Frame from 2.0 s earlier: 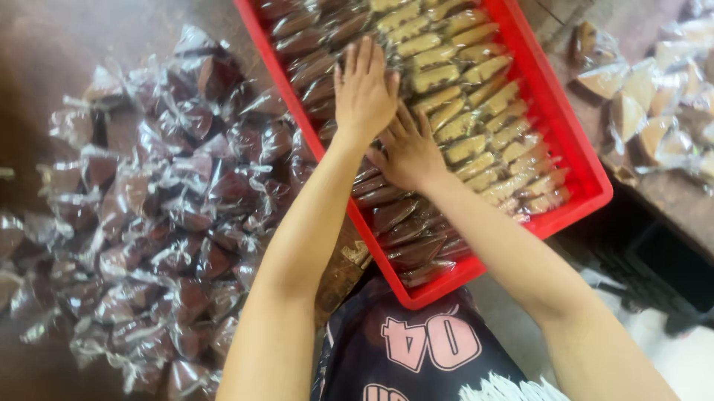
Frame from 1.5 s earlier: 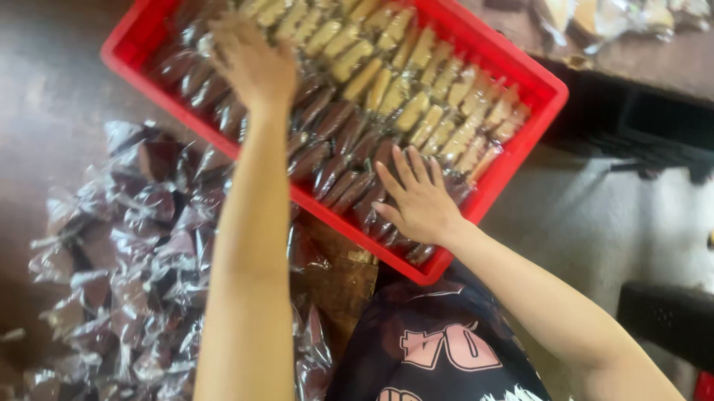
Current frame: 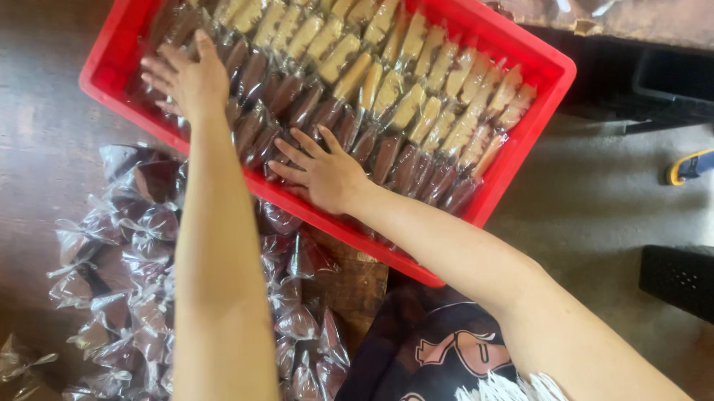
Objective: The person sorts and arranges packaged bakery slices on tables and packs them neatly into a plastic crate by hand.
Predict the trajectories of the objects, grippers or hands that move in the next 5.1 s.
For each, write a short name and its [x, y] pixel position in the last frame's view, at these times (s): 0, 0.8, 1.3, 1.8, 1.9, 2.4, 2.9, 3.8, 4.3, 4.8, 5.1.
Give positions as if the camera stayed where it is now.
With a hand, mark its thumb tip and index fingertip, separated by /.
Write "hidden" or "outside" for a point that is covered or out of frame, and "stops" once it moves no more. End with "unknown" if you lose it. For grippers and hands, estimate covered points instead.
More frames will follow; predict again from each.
wrapped brown cake slice: hidden hidden hidden hidden hidden hidden hidden [360, 354] [360, 354] [349, 311] [361, 293]
left hand: [209, 41]/[166, 48] [324, 77]/[282, 44] [434, 168]/[430, 122] [434, 165]/[433, 122] [434, 164]/[432, 122] [434, 162]/[434, 116] [415, 130]/[399, 82] outside [369, 376]/[335, 381] [357, 350]/[334, 338] [359, 350]/[355, 337]
right hand: [291, 192]/[273, 164] [409, 246]/[396, 211] [414, 242]/[422, 236] [414, 240]/[418, 233] [414, 242]/[419, 235] [440, 235]/[448, 229] [402, 243]/[410, 232] [544, 282]/[545, 274] [483, 309]/[479, 293] [358, 310]/[345, 301] [365, 295]/[358, 276]

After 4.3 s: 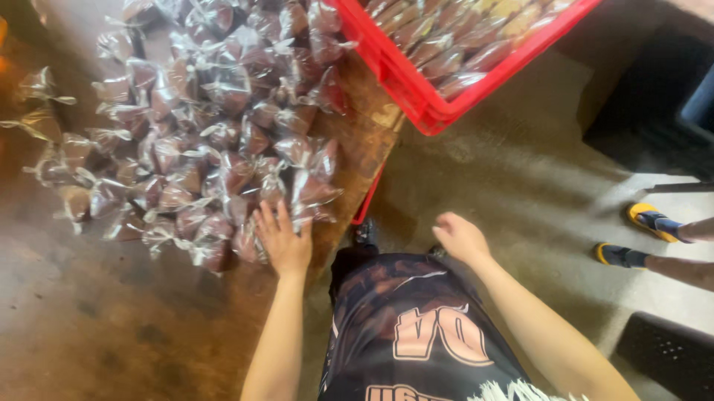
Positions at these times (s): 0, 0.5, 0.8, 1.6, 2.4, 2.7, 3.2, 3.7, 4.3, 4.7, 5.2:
wrapped brown cake slice: hidden [281, 138] [281, 138] hidden [283, 117] [296, 112] [313, 124] [296, 137] [468, 59] [466, 54] [445, 48]
wrapped brown cake slice: [312, 192] [322, 166] [341, 155] hidden [337, 142] [338, 144] [331, 160] [361, 181] outside [514, 23] [484, 32]
left hand: [309, 219]/[280, 201] [313, 182]/[300, 161] [314, 187]/[318, 170] [304, 171]/[294, 151] [295, 136]/[284, 136] [316, 134]/[305, 106] [326, 146]/[328, 109] [306, 159]/[302, 123] [468, 91]/[468, 43] [476, 85]/[461, 30] [473, 78]/[466, 34]
right hand: [438, 229]/[442, 220] [331, 159]/[325, 147] [345, 148]/[348, 131] [291, 126]/[290, 97] [322, 184]/[321, 147] [319, 182]/[325, 143] [329, 199]/[313, 159] [367, 200]/[361, 167] outside [486, 29]/[498, 15] [480, 5]/outside

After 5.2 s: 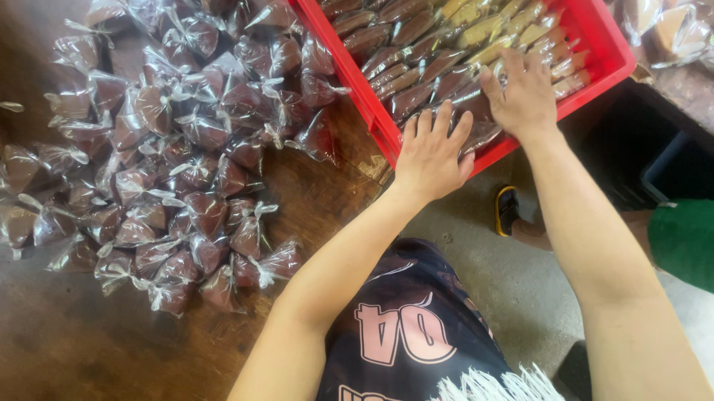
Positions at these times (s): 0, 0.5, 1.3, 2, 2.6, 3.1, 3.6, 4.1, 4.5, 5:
wrapped brown cake slice: [444, 120] [450, 119] [444, 122] [432, 128] [413, 133] stops
wrapped brown cake slice: [485, 109] [487, 113] [480, 123] [473, 122] [459, 126] stops
wrapped reddish-brown cake slice: [318, 137] [318, 137] [318, 137] [318, 137] [318, 137] [319, 165] [313, 182] [307, 188] [312, 191] [314, 198]
wrapped brown cake slice: hidden hidden hidden [282, 116] [282, 116] [258, 120] [265, 183] [269, 195] [262, 200] [272, 202]
left hand: [472, 156]/[467, 112] [468, 154]/[469, 108] [467, 152]/[471, 120] [475, 170]/[460, 116] [237, 235]/[213, 206] [273, 137]/[256, 110] [298, 197]/[275, 169] [288, 216]/[253, 181] [281, 214]/[264, 188] [287, 222]/[267, 198]
right hand: [481, 76]/[501, 54] [499, 68]/[520, 62] [471, 88]/[483, 83] [468, 85]/[481, 80] [477, 47]/[484, 35] [300, 189]/[294, 169] [321, 177]/[321, 152] [315, 187]/[311, 155] [309, 209]/[309, 182] [322, 204]/[336, 188]

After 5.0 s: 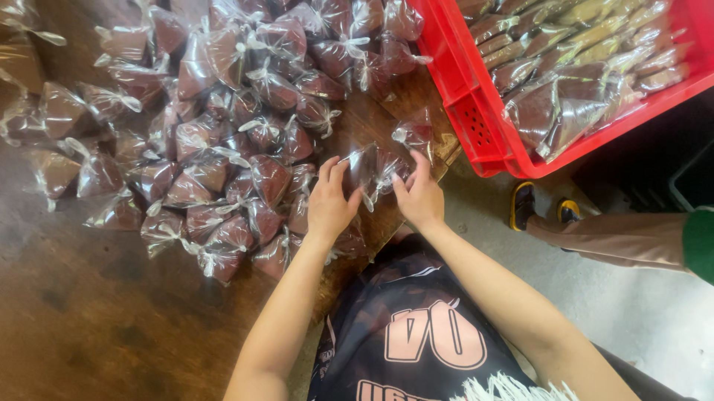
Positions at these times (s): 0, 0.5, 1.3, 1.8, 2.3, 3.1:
wrapped reddish-brown cake slice: [390, 169] [393, 181] [393, 181] [393, 181] [393, 181] [394, 188]
wrapped brown cake slice: [359, 167] [357, 181] stops
wrapped dark brown cake slice: [371, 74] [366, 76] [353, 105] [344, 105] [336, 119] [364, 110]
left hand: [361, 192]/[345, 163] [327, 115]/[316, 90] [337, 112]/[320, 103] [332, 124]/[320, 104] [336, 125]/[322, 95] [375, 137]/[360, 96]
right hand: [395, 177]/[409, 162] [362, 96]/[374, 61] [357, 121]/[360, 92] [368, 117]/[373, 84] [363, 117]/[374, 82] [387, 206]/[400, 166]

